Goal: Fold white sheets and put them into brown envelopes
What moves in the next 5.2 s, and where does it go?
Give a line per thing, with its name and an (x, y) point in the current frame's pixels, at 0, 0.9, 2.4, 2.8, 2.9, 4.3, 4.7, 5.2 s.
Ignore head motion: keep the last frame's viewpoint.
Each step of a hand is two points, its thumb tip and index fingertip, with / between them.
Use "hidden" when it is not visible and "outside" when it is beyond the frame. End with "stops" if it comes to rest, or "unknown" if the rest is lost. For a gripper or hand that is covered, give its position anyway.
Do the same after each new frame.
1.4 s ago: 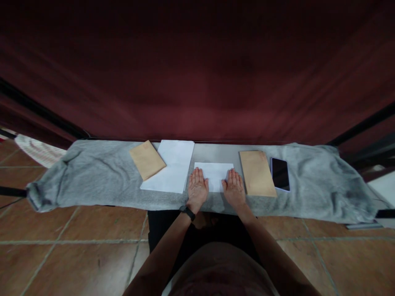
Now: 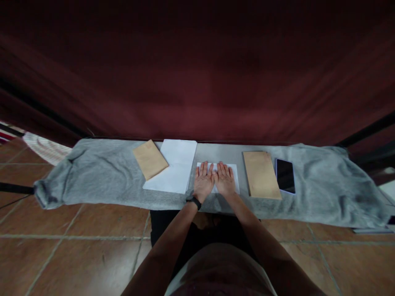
left hand: (213, 175)/(212, 165) (208, 177)/(203, 167) (223, 210)/(224, 196) (223, 205)/(219, 190) (223, 203)/(217, 188) (209, 185)/(202, 173) (207, 192)/(202, 179) (219, 203)/(220, 189)
right hand: (216, 174)/(218, 165) (228, 178)/(236, 168) (216, 175)/(216, 165) (220, 179)/(223, 168) (221, 182)/(225, 170) (227, 187)/(232, 175) (230, 192)/(234, 180) (222, 200)/(225, 186)

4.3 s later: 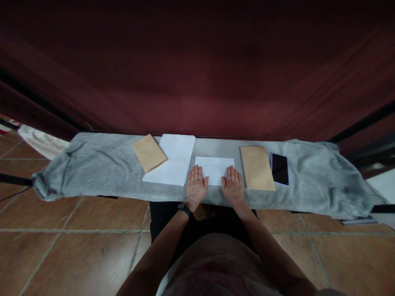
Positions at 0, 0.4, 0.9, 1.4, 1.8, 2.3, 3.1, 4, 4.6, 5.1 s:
folded white paper sheet: (215, 171) (215, 171) (215, 171) (215, 171) (215, 171) (215, 170) (214, 171) (213, 150) (212, 174) (212, 175)
left hand: (207, 178)/(200, 166) (204, 185)/(200, 172) (216, 194)/(218, 181) (217, 198)/(217, 182) (218, 198)/(218, 183) (215, 182)/(216, 172) unknown
right hand: (224, 180)/(229, 168) (227, 184)/(231, 173) (219, 191)/(222, 179) (224, 194)/(232, 180) (226, 194)/(235, 182) (219, 183)/(218, 173) (221, 168)/(223, 160) (231, 172)/(232, 162) (215, 184)/(210, 177) (216, 170)/(215, 161)

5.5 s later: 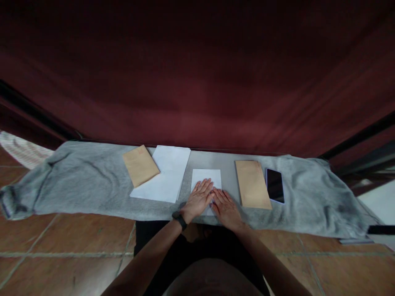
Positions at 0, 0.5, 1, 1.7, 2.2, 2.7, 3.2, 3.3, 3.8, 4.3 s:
left hand: (213, 195)/(214, 185) (218, 184)/(221, 175) (208, 200)/(208, 186) (208, 222)/(215, 210) (207, 224)/(216, 215) (208, 226)/(216, 213) (217, 203)/(215, 188) (218, 201)/(216, 187) (211, 205)/(205, 187) (202, 205)/(195, 187)
right hand: (213, 205)/(212, 194) (214, 211)/(211, 198) (219, 218)/(213, 205) (196, 189)/(191, 183) (204, 181)/(206, 171) (213, 187)/(218, 174) (219, 205)/(219, 191) (219, 206)/(218, 192) (219, 206)/(220, 191) (219, 207)/(221, 193)

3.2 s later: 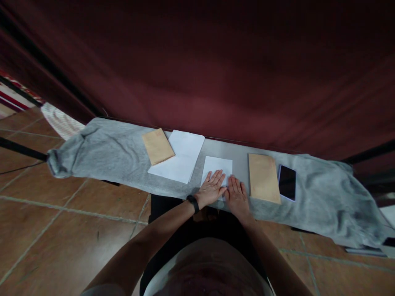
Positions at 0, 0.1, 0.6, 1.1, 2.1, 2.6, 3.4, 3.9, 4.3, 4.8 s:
left hand: (225, 189)/(225, 176) (227, 188)/(226, 175) (220, 190)/(215, 174) (211, 190)/(206, 172) (225, 173)/(220, 161) (217, 173)/(215, 162) (211, 171)/(209, 159) (216, 194)/(219, 182) (216, 200)/(218, 186) (213, 204)/(212, 186)
right hand: (227, 192)/(229, 179) (227, 193)/(228, 180) (227, 193)/(230, 179) (227, 193)/(231, 181) (227, 193)/(231, 181) (221, 174)/(220, 166) (223, 170)/(230, 162) (223, 175)/(222, 166) (215, 191)/(219, 179) (221, 196)/(227, 182)

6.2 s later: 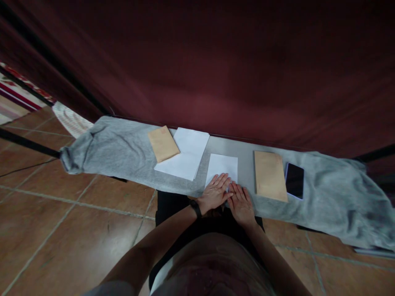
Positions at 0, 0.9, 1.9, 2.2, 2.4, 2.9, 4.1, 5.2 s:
left hand: (232, 195)/(231, 180) (228, 182)/(228, 171) (221, 172)/(220, 161) (223, 188)/(226, 177) (224, 196)/(228, 184) (224, 199)/(229, 188) (210, 194)/(218, 187) (212, 181)/(206, 169)
right hand: (229, 199)/(229, 186) (228, 198)/(229, 185) (229, 198)/(230, 185) (231, 188)/(229, 177) (228, 179)/(227, 169) (229, 183)/(230, 171) (241, 193)/(236, 183) (241, 197)/(234, 182)

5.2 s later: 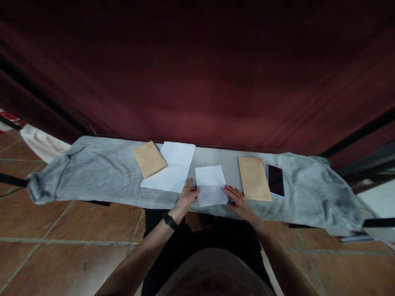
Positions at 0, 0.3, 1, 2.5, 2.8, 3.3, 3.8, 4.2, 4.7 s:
left hand: (201, 191)/(195, 180) (198, 191)/(195, 179) (197, 193)/(202, 186) (191, 203)/(208, 193) (193, 202)/(208, 192) (190, 202)/(207, 191) (194, 198)/(206, 193) (220, 185)/(223, 178) (192, 192)/(203, 187)
right hand: (231, 204)/(223, 190) (229, 202)/(226, 186) (228, 197)/(219, 190) (231, 199)/(220, 194) (210, 186)/(208, 178) (228, 190)/(221, 181) (230, 205)/(218, 192) stops

